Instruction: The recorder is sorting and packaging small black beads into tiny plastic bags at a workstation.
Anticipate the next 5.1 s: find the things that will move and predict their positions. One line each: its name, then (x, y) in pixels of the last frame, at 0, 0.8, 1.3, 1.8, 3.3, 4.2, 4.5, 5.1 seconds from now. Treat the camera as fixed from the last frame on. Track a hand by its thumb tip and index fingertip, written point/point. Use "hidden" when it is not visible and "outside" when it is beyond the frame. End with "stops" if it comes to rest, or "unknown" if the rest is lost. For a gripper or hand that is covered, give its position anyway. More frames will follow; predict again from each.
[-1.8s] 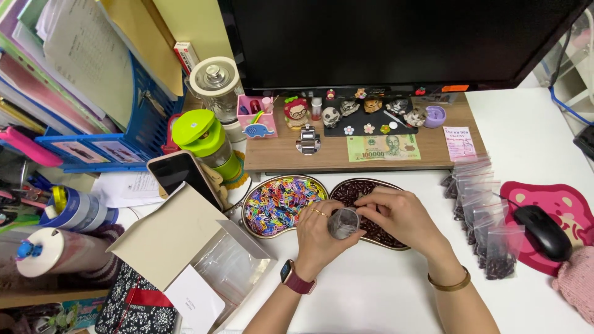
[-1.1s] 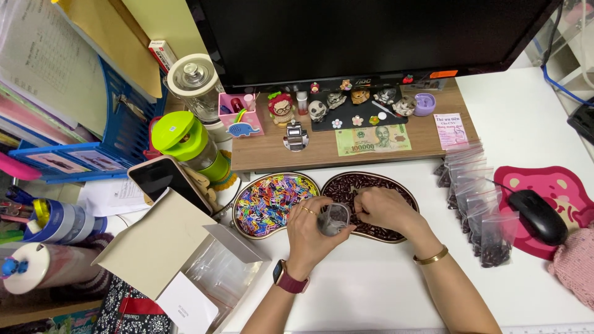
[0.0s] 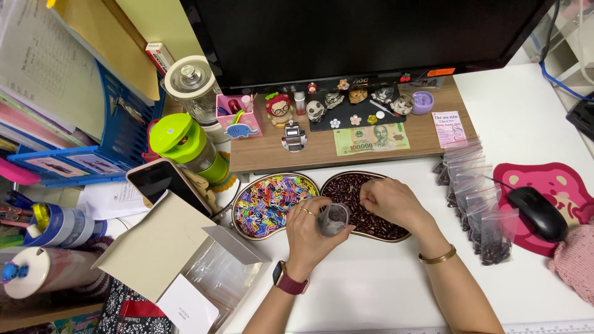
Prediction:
right hand: (369, 204)/(367, 204) (346, 206)/(341, 206) (365, 211)/(366, 209) (356, 212)/(351, 205) (362, 198)/(359, 197) (352, 208)/(354, 208) (358, 203)/(360, 205) (343, 213)/(340, 209)

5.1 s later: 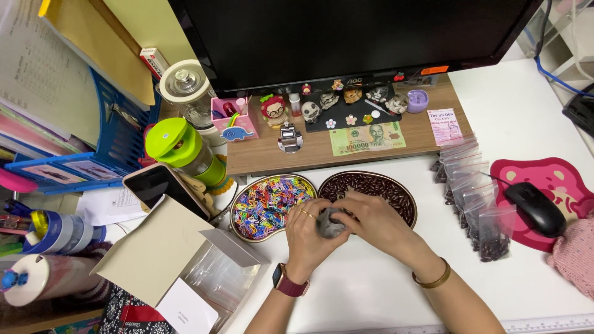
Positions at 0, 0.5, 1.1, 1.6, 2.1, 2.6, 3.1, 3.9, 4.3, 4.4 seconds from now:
right hand: (340, 213)/(337, 209) (351, 204)/(348, 199) (350, 209)/(345, 204) (349, 206)/(344, 201) (349, 215)/(343, 202) (349, 200)/(343, 196) (336, 211)/(330, 207) (345, 202)/(340, 197) (372, 222)/(376, 192) (369, 217)/(371, 200)

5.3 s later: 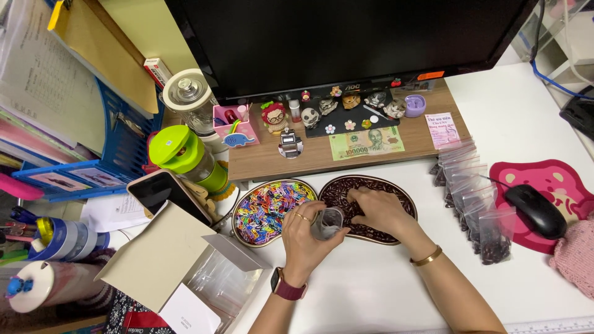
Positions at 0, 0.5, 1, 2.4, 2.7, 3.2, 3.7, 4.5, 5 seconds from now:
right hand: (356, 218)/(354, 201) (349, 201)/(346, 198) (334, 208)/(331, 207) (347, 209)/(344, 207) (346, 205)/(342, 197) (348, 214)/(344, 209) (343, 211)/(338, 211) (349, 219)/(347, 196) (350, 207)/(350, 206)

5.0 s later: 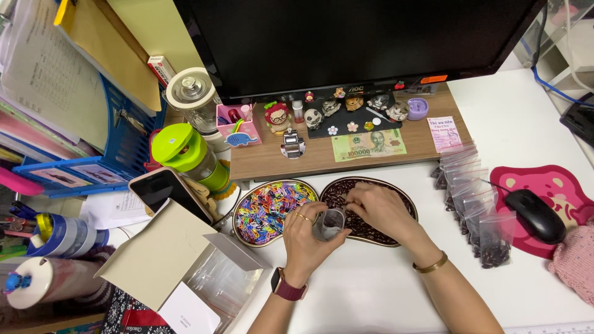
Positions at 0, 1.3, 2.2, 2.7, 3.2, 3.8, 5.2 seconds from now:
right hand: (352, 206)/(352, 205) (355, 215)/(354, 211) (333, 212)/(329, 206) (359, 212)/(357, 205) (356, 208)/(356, 204) (364, 210)/(360, 195) (366, 209)/(367, 207)

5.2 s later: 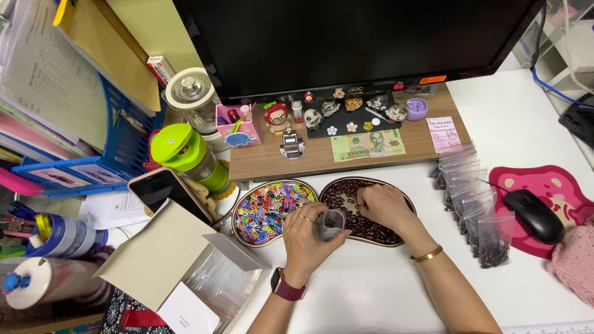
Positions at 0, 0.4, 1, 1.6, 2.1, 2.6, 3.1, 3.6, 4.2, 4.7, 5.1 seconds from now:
right hand: (366, 209)/(367, 206) (354, 212)/(355, 209) (357, 206)/(357, 202) (346, 211)/(347, 210) (355, 201)/(357, 195) (357, 206)/(365, 189) (360, 210)/(365, 192) (357, 210)/(358, 199) (346, 211)/(341, 204) (364, 202)/(366, 201) (363, 205)/(365, 203)

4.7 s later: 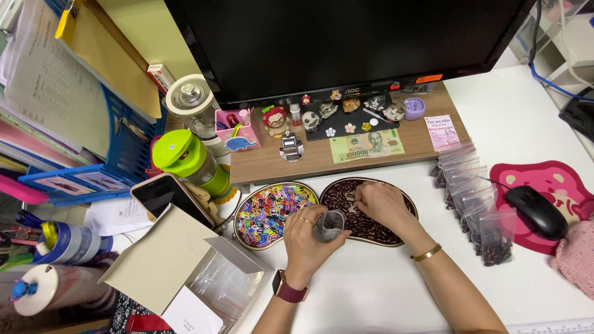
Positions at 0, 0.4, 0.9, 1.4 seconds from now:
small clear plastic zip bag: (329, 225) (329, 224) (331, 226) (376, 237)
left hand: (346, 231)/(326, 211) (347, 230)/(327, 210) (347, 230)/(331, 210) (363, 249)/(333, 208)
right hand: (362, 203)/(364, 202) (361, 206)/(363, 204) (341, 224)/(346, 220) (392, 243)/(395, 243)

